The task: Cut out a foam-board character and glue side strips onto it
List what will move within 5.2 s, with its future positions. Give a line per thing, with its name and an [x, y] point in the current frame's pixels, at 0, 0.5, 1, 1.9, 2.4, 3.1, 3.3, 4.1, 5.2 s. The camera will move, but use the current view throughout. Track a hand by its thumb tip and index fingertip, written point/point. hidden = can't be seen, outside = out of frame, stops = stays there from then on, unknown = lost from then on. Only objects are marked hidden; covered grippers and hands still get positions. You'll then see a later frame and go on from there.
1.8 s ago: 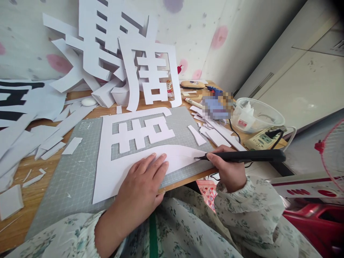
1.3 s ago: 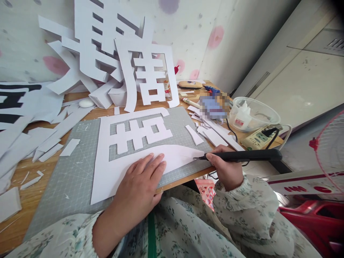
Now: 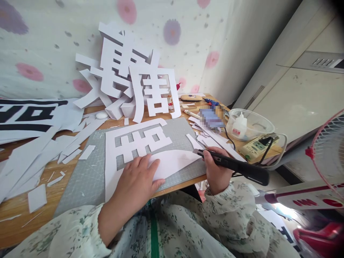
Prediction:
black utility knife: [232, 164] [213, 175] [203, 173] [197, 178] [196, 185] [198, 198] [198, 200] [194, 207] [209, 168]
white foam-board character with wide curved stroke: [137, 148] [136, 145] [137, 145] [137, 145] [136, 145] [136, 145] [135, 145] [136, 145] [137, 140]
small pointed white foam offcut: hidden hidden hidden [197, 156] [197, 156] [197, 156] [197, 156] [197, 156] [204, 150]
left hand: [158, 177]/[157, 162] [173, 171]/[180, 164] [178, 164]/[185, 159] [178, 168]/[186, 157] [178, 168]/[185, 158] [178, 169]/[184, 158] [178, 169]/[184, 158] [178, 170]/[183, 158] [177, 163]/[183, 149]
right hand: [206, 151]/[207, 150] [194, 159]/[198, 153] [190, 158]/[192, 153] [188, 161]/[187, 156] [189, 166]/[187, 162] [189, 175]/[188, 170] [190, 175]/[188, 171] [189, 181]/[185, 176] [201, 149]/[201, 138]

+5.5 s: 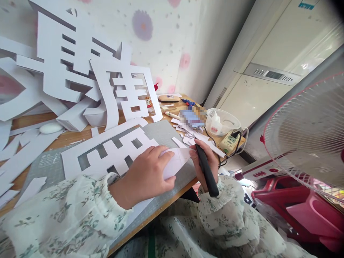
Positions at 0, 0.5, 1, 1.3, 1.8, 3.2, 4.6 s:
black utility knife: [205, 168] [207, 158] [202, 160] [199, 163] [205, 161] [190, 182] [120, 197]
white foam-board character with wide curved stroke: [116, 158] [116, 155] [117, 154] [118, 153] [114, 156] [117, 178] [105, 182]
small pointed white foam offcut: [191, 152] [185, 156] [183, 158] [182, 158] [191, 153] hidden hidden
left hand: [170, 173]/[174, 158] [170, 172]/[175, 155] [171, 173]/[177, 153] [170, 171]/[175, 153] [169, 170]/[172, 152] outside/[101, 240] outside/[103, 239]
right hand: [193, 151]/[195, 141] [188, 151]/[192, 141] [184, 148]/[187, 137] [184, 147]/[187, 138] [193, 142]/[194, 132] [168, 183]/[159, 167] [81, 227]/[99, 221]

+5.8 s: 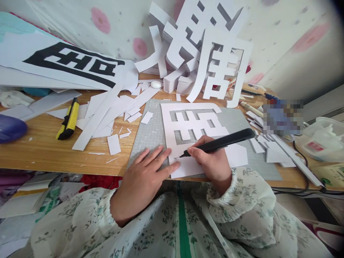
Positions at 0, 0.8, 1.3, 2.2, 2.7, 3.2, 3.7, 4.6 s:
black utility knife: [218, 143] [230, 140] [238, 140] [258, 139] [267, 139] [277, 140] [278, 138] [295, 146]
white foam-board character with wide curved stroke: [192, 130] [194, 130] [195, 129] [194, 129] [193, 129] [193, 130] [200, 128] [197, 125]
left hand: [161, 170]/[178, 165] [159, 170]/[177, 165] [157, 169]/[176, 164] [155, 170]/[175, 163] [157, 172]/[175, 163] [157, 173]/[174, 162] [191, 178]/[200, 163] [216, 180]/[225, 154]
right hand: [187, 148]/[193, 152] [200, 145]/[206, 149] [209, 143]/[215, 148] [228, 141]/[232, 145] [235, 141]/[240, 145] [243, 140]/[249, 145] [242, 138]/[249, 144] [250, 142]/[258, 151]

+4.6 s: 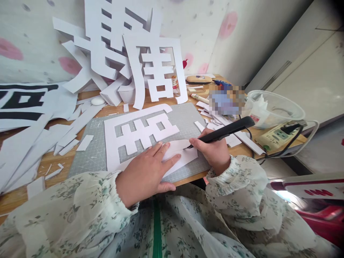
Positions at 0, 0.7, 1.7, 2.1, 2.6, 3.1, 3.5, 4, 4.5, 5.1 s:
black utility knife: [221, 133] [237, 137] [207, 151] [212, 156] [212, 156] [212, 156] [212, 156] [212, 156] [210, 154] [205, 156]
white foam-board character with wide curved stroke: [141, 136] [141, 135] [138, 135] [134, 136] [104, 145] [118, 150] [87, 141] [110, 165] [123, 159] [127, 152]
left hand: [172, 188]/[178, 156] [172, 186]/[177, 156] [165, 169]/[168, 145] [158, 183]/[164, 146] [136, 186]/[139, 154] [74, 205]/[85, 183] [46, 215]/[58, 195] outside/[163, 246] [164, 197]/[169, 174] [165, 184]/[170, 169]
right hand: [189, 139]/[200, 145] [203, 139]/[214, 148] [216, 135]/[205, 132] [192, 166]/[182, 161] [197, 171]/[190, 166] [183, 177]/[182, 169] [171, 189]/[169, 165] [162, 164]/[162, 149] [213, 143]/[200, 135] [207, 146]/[196, 142]

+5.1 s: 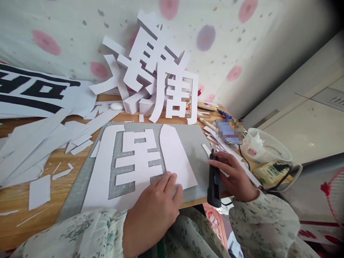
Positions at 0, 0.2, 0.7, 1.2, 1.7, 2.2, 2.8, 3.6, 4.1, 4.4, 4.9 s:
black utility knife: [214, 179] [232, 176] [211, 173] [207, 178] [204, 180] [199, 185] [204, 200] [215, 232] [216, 252] [216, 257] [206, 257]
left hand: [174, 202]/[180, 187] [172, 200]/[181, 186] [173, 198]/[181, 186] [174, 197]/[180, 186] [173, 196]/[178, 191] [176, 196]/[179, 188] [174, 196]/[179, 188] [172, 198]/[178, 190] [170, 198]/[178, 189] [170, 201]/[179, 189] [168, 206]/[179, 189]
right hand: [216, 169]/[207, 164] [210, 163]/[211, 156] [185, 161]/[184, 151] [183, 161]/[183, 153] [182, 163]/[181, 154] [181, 167]/[178, 158] [185, 180]/[181, 168] [194, 201]/[189, 187] [196, 212]/[191, 197] [195, 215]/[192, 201] [192, 216]/[192, 204]

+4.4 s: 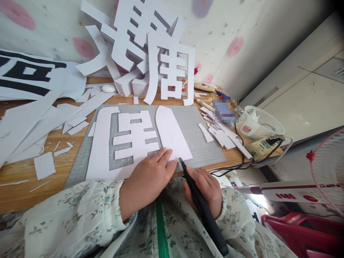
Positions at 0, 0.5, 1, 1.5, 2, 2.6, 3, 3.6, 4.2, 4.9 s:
black utility knife: [203, 206] [195, 207] [201, 207] [216, 196] [198, 154] [197, 154] [204, 161] [213, 181] [215, 198] [212, 205]
right hand: [188, 181]/[184, 168] [185, 182]/[184, 170] [187, 181]/[182, 169] [196, 175]/[194, 165] [179, 143]/[178, 135] [178, 143]/[176, 137] [181, 150]/[178, 144] [186, 164]/[183, 158] [189, 174]/[185, 166] [191, 184]/[191, 173]

